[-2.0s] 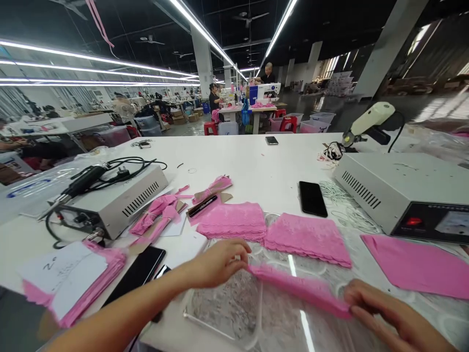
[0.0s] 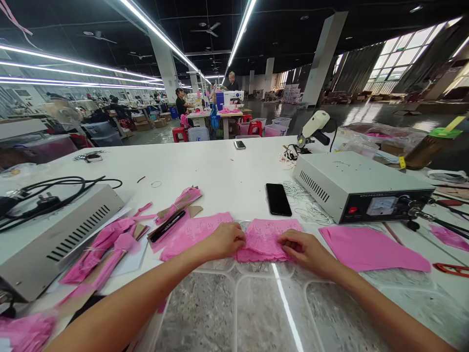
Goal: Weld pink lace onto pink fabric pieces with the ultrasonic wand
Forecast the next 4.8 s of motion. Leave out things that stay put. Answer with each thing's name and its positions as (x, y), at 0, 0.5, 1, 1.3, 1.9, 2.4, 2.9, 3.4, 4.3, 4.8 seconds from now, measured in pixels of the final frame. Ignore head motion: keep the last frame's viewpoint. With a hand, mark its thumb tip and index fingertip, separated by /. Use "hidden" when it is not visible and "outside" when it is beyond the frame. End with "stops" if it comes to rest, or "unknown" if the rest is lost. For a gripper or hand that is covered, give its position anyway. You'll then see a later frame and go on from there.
pink lace piece: (268, 238) (267, 238) (267, 234) (270, 231) (283, 325) (285, 322) (288, 332) (291, 330) (380, 321) (415, 330)
pink lace piece: hidden hidden hidden hidden hidden hidden hidden hidden (286, 321) (306, 295)
left hand: (247, 247)/(246, 239) (251, 250)/(250, 241) (253, 243)/(252, 234) (251, 241)/(247, 236) (235, 348)/outside (226, 349)/outside (220, 345)/outside (233, 338)/(235, 343) outside (335, 347)/(349, 343)
right hand: (282, 245)/(276, 246) (281, 246)/(275, 249) (263, 252)/(260, 242) (294, 240)/(279, 236) outside/(310, 340) outside (240, 342)/outside (236, 331)/outside (422, 300)/(416, 310) outside

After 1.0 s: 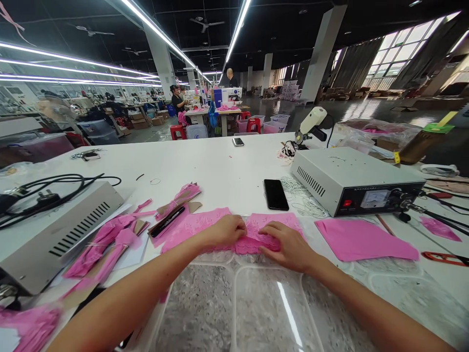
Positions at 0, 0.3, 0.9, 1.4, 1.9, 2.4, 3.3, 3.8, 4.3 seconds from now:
pink lace piece: (265, 227) (268, 225) (279, 311) (278, 310) (278, 320) (282, 317) (372, 302) (405, 311) (401, 310)
pink lace piece: hidden hidden hidden hidden hidden hidden (286, 306) (310, 282) (319, 287)
plain pink fabric piece: (363, 240) (363, 240) (363, 240) (363, 240) (363, 240) (363, 240) (363, 240) (363, 240) (357, 232)
left hand: (252, 236)/(251, 228) (250, 234)/(246, 229) (234, 333)/(232, 345) (226, 334)/(224, 348) (221, 330)/(224, 339) (232, 324)/(235, 329) (231, 338)/(251, 342) (329, 329)/(342, 325) (344, 253)/(342, 255)
right hand: (261, 245)/(258, 236) (291, 233)/(277, 229) (332, 341)/(306, 324) (270, 347)/outside (239, 327)/(239, 346) (235, 317)/(246, 338) (409, 283)/(405, 294) outside (418, 257)/(404, 258)

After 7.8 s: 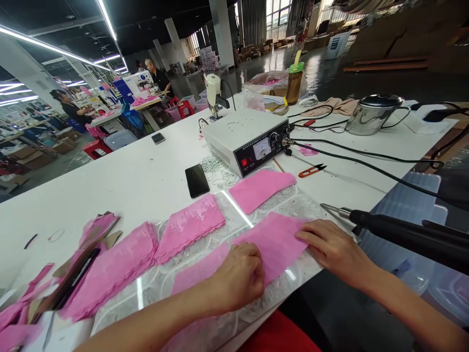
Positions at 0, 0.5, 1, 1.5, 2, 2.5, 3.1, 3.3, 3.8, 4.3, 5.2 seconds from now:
plain pink fabric piece: (273, 242) (280, 241) (278, 241) (278, 240) (277, 239) (276, 239) (263, 240) (255, 242) (197, 281) (200, 299) (206, 295)
left hand: (253, 278)/(258, 287) (256, 280)/(260, 288) (255, 287)/(258, 290) (257, 287)/(260, 296) (247, 281)/(258, 294) (248, 278)/(254, 287) (243, 279)/(248, 284) (248, 281)/(247, 282) (184, 282)/(184, 296) (176, 291)/(184, 301) (169, 320)/(190, 287)
right hand: (307, 236)/(295, 237) (287, 273)/(277, 277) (278, 277)/(272, 283) (280, 277)/(273, 284) (280, 277)/(273, 283) (274, 276)/(268, 278) (298, 238)/(286, 239) (282, 230)/(268, 230) (182, 326)/(174, 330) (226, 264)/(220, 268) (218, 255)/(218, 262)

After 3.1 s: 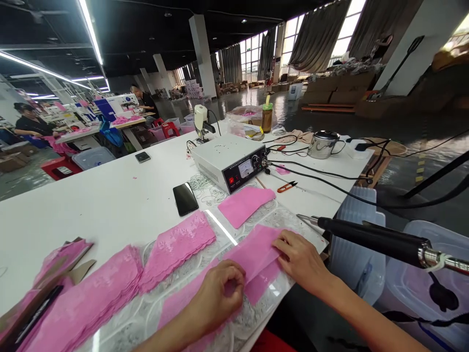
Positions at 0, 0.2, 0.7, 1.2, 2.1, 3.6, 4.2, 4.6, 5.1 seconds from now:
plain pink fabric piece: (253, 252) (247, 255) (194, 301) (194, 326) (199, 322) (226, 285) hidden hidden hidden
plain pink fabric piece: (262, 281) (262, 281) (262, 281) (262, 281) (262, 281) (262, 281) (284, 231) (279, 234) (279, 233)
left hand: (238, 294)/(243, 297) (242, 294)/(241, 296) (181, 302)/(177, 323) (170, 317)/(175, 331) outside/(181, 316) (270, 268)/(282, 247) (268, 266)/(279, 243) (266, 267)/(275, 244) (267, 267)/(273, 239)
right hand: (283, 247)/(273, 250) (269, 241)/(257, 242) outside (220, 282)/(213, 288) (211, 274)/(212, 280) (328, 245)/(326, 245) (305, 235)/(296, 234) (305, 233)/(294, 230) (315, 238)/(305, 235)

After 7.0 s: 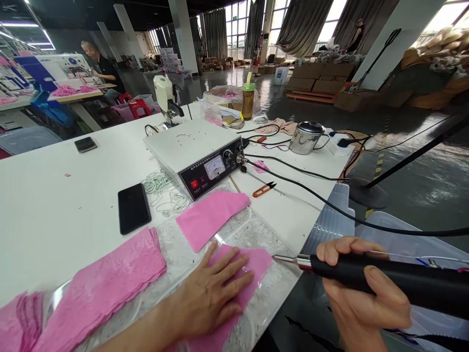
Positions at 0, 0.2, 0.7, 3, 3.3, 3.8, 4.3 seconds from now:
black ultrasonic welding wand: (392, 279) (388, 277) (382, 274) hidden hidden outside hidden
left hand: (241, 307)/(253, 275) (242, 308)/(253, 275) (243, 309)/(253, 275) (225, 314)/(232, 279) stops
right hand: (366, 262)/(355, 249) (361, 261)/(351, 250) (351, 259)/(346, 253) outside/(278, 341) outside/(274, 342) outside/(295, 331) outside

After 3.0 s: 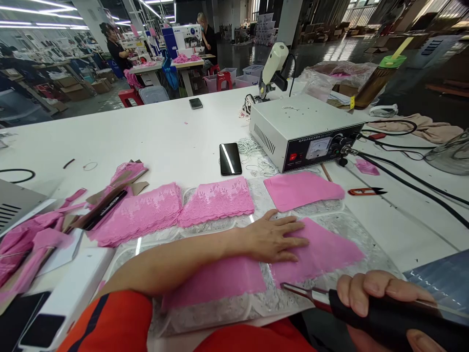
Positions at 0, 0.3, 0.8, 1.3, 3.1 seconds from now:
black ultrasonic welding wand: (399, 318) (394, 317) (420, 323) (396, 318) hidden
left hand: (299, 261)/(307, 242) (299, 260)/(307, 242) (298, 259)/(306, 241) (298, 260)/(306, 242) (259, 277)/(263, 272)
right hand: (417, 326)/(396, 299) (411, 325)/(390, 297) (454, 332)/(425, 305) (412, 320)/(391, 297) unknown

